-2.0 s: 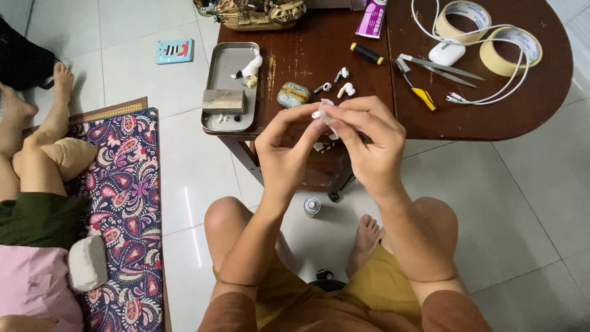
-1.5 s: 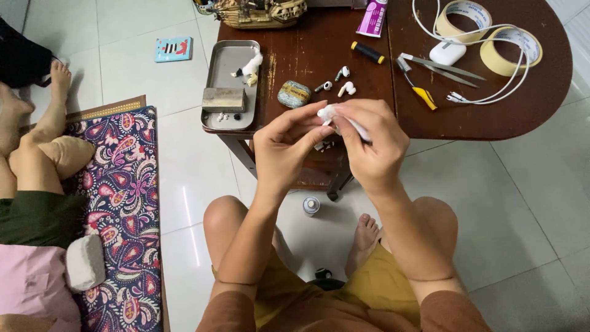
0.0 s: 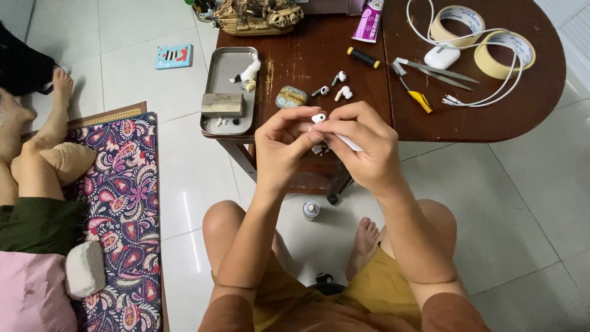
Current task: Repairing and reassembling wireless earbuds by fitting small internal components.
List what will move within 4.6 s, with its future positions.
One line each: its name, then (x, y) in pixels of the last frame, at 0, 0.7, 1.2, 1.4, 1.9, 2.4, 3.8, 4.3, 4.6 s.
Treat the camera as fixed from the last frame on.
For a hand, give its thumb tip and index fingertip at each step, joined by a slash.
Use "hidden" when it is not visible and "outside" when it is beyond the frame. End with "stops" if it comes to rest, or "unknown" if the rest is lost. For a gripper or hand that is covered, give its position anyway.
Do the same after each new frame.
white wireless earbud: (318, 120) (319, 132) (314, 129) (312, 129) (306, 132) (313, 132) (280, 116) (281, 112) (282, 110)
white cleaning wipe: (345, 141) (356, 140) (341, 154) (338, 151) (350, 148) (322, 142) (350, 205) (322, 196) (316, 201)
left hand: (322, 133)/(314, 110) (328, 148)/(315, 119) (325, 145)/(306, 118) (323, 143)/(303, 118) (314, 147)/(303, 121) (317, 150)/(312, 123) (294, 129)/(272, 114) unknown
right hand: (322, 126)/(317, 124) (345, 126)/(345, 128) (324, 133)/(318, 136) (322, 131)/(314, 132) (342, 133)/(336, 130) (333, 139)/(317, 135) (338, 205)/(334, 212) (320, 196)/(317, 194) (314, 201)/(311, 198)

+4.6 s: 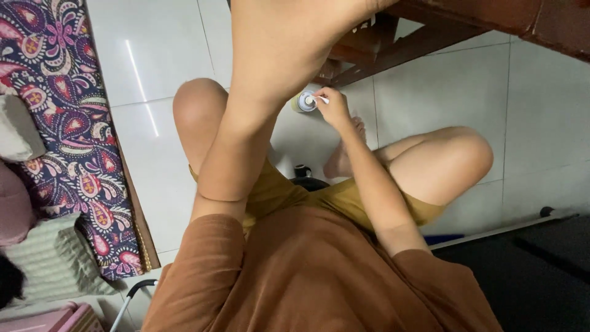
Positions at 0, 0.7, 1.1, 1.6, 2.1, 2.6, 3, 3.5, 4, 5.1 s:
white wireless earbud: outside outside outside outside outside outside outside outside (523, 25) (530, 46)
white cleaning wipe: (318, 99) (320, 98) (319, 99) (317, 98) (317, 99) (317, 98) (317, 98) (394, 138) outside (589, 101)
right hand: (316, 98)/(313, 94) (313, 98)/(312, 98) (313, 98)/(313, 98) (313, 97)/(313, 97) (314, 98)/(314, 98) (314, 97)/(314, 97) (313, 96)/(315, 96) (381, 141)/(378, 134) outside (554, 75)/(554, 72)

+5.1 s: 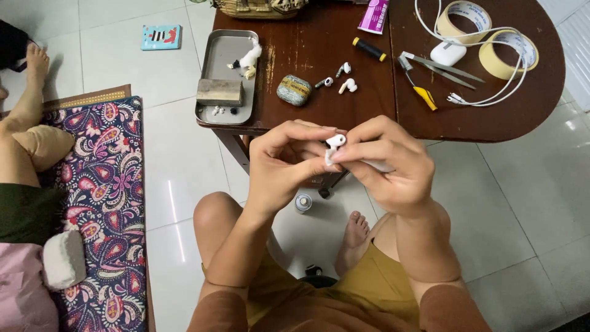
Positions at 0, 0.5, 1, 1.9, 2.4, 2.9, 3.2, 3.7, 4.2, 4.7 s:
white cleaning wipe: (360, 162) (364, 158) (338, 154) (380, 154) (367, 159) (379, 155) (361, 163) (358, 162) (342, 150) (346, 150)
left hand: (341, 166)/(331, 132) (342, 163)/(331, 130) (342, 160)/(330, 128) (342, 165)/(331, 131) (341, 167)/(331, 135) (343, 160)/(331, 129) (341, 155)/(328, 126) (342, 156)/(330, 127) (339, 146)/(330, 120) (340, 144)/(337, 122)
right hand: (338, 154)/(335, 153) (340, 147)/(334, 149) (341, 141)/(334, 146) (365, 145)/(369, 143) (344, 153)/(338, 154) (361, 149)/(369, 148) (345, 146)/(336, 145) (350, 155)/(349, 154) (353, 141)/(340, 147) (342, 152)/(339, 147)

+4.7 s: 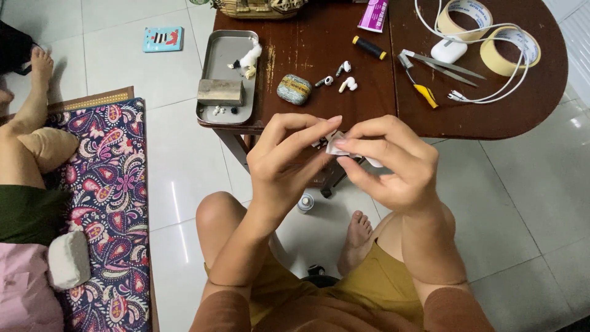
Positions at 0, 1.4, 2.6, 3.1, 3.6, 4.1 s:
white cleaning wipe: (345, 148) (357, 151) (369, 143) (349, 139) stops
left hand: (339, 142)/(335, 120) (344, 156)/(331, 125) (348, 158)/(334, 123) (348, 149)/(339, 113) (344, 145)/(338, 117) (351, 147)/(345, 121)
right hand: (341, 150)/(338, 145) (346, 140)/(336, 141) (388, 136)/(386, 132) (355, 126)/(356, 122) (344, 129)/(349, 127) (354, 121)/(356, 120)

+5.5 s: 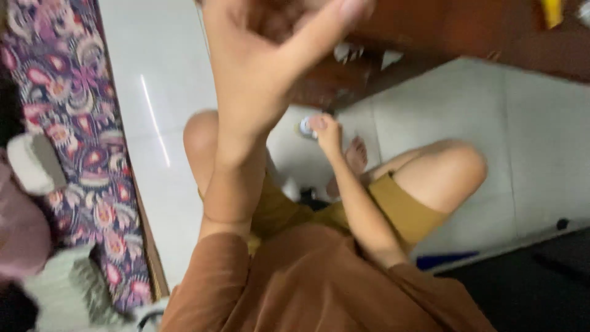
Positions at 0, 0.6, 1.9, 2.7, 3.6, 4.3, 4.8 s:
white wireless earbud: hidden outside outside (463, 26) (449, 19) (440, 22) (444, 20)
white cleaning wipe: (315, 129) (316, 119) (350, 137) (533, 44) (460, 46) (463, 50) (453, 61)
right hand: (310, 121)/(312, 121) (307, 117)/(309, 119) (342, 138)/(340, 137) (509, 20)/(518, 18) (464, 12)/(456, 21) (462, 16)/(447, 24) (479, 3)/(448, 31)

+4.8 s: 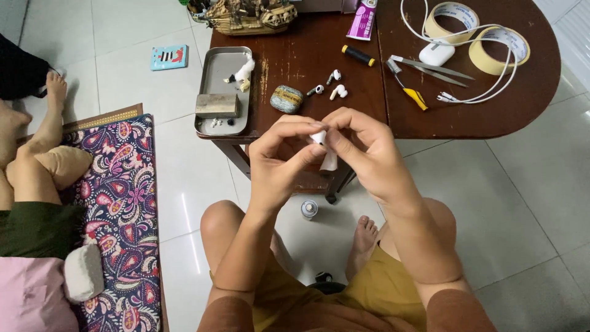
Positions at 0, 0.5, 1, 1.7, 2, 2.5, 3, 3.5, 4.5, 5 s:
white wireless earbud: (318, 137) (316, 133) (303, 123) (318, 135) (317, 133) (317, 133) (312, 131) (320, 135) (308, 126) hidden
white cleaning wipe: (329, 157) (328, 156) (333, 141) (333, 143) (327, 155) (325, 159) (328, 157) (329, 159) (344, 167) (322, 216)
left hand: (323, 144)/(316, 126) (317, 139)/(314, 122) (307, 131)/(303, 113) (322, 142)/(317, 125) (320, 139)/(314, 121) (321, 140)/(317, 122) (316, 138)/(311, 121) (324, 142)/(319, 124) (314, 133)/(306, 114) unknown
right hand: (326, 129)/(322, 142) (324, 125)/(320, 135) (340, 120)/(338, 124) (332, 125)/(334, 123) (325, 131)/(326, 129) (325, 135)/(326, 132) (327, 139)/(331, 130) (326, 134)/(328, 133) (328, 157)/(329, 148) (322, 211)/(319, 211)

